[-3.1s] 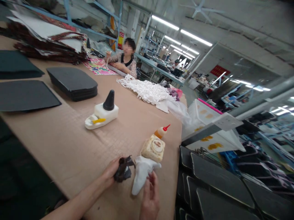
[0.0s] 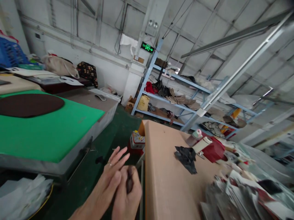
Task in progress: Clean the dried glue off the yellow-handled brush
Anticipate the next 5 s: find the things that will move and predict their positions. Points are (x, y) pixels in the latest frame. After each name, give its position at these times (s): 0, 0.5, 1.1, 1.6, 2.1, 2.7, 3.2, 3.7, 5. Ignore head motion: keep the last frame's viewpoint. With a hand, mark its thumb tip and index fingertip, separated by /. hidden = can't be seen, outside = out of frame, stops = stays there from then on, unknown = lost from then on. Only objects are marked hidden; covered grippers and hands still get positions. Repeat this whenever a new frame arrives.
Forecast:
crumpled dark scraps: (129, 180) (142, 119) (144, 99) (146, 90) (154, 95) (158, 103) (167, 119) hidden hidden
left hand: (121, 172)/(130, 156) (129, 104)/(135, 106) (134, 86)/(138, 87) (143, 87)/(146, 87) (151, 90)/(153, 91) (160, 102)/(160, 105) (168, 107)/(168, 109) (174, 104)/(174, 106) unknown
right hand: (126, 172)/(120, 174) (145, 114)/(143, 115) (148, 96)/(147, 97) (145, 90)/(145, 89) (156, 94)/(155, 95) (158, 102)/(159, 102) (167, 118)/(167, 120) (171, 105)/(171, 107) unknown

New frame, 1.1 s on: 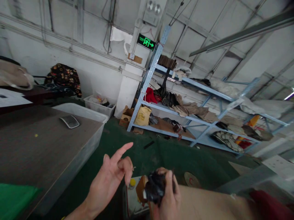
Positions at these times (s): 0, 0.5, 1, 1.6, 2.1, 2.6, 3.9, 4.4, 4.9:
crumpled dark scraps: (156, 187) (152, 121) (165, 120) (168, 126) (185, 155) hidden hidden hidden hidden
left hand: (106, 153)/(129, 142) (144, 110)/(151, 111) (159, 109)/(161, 111) (172, 125)/(171, 129) (185, 132)/(185, 134) (199, 131)/(201, 135) unknown
right hand: (170, 172)/(163, 172) (150, 119)/(149, 117) (169, 118)/(168, 119) (169, 126)/(170, 126) (186, 154)/(186, 158) (196, 137)/(197, 140) unknown

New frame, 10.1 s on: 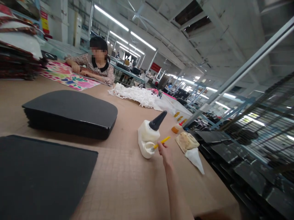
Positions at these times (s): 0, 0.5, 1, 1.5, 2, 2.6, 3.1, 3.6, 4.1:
yellow-handled brush: (161, 143) (168, 155) (166, 153) (168, 151) (169, 153) (163, 158) (165, 155) (166, 159) (163, 163)
right hand: (159, 143)/(159, 148) (162, 152)/(161, 151) (161, 150)/(161, 153) (166, 149)/(166, 154) (166, 151)/(167, 153) (160, 160)/(158, 159) (161, 156)/(160, 157) (163, 159)/(164, 155) (160, 163)/(158, 161)

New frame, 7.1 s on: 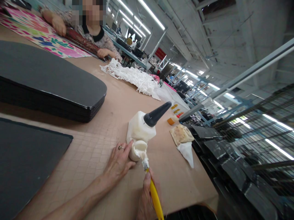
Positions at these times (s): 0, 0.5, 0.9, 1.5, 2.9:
yellow-handled brush: (152, 185) (143, 180) (148, 186) (142, 184) hidden
right hand: (147, 178)/(149, 173) (140, 171)/(140, 165) (143, 183)/(144, 175) (142, 176)/(147, 170) unknown

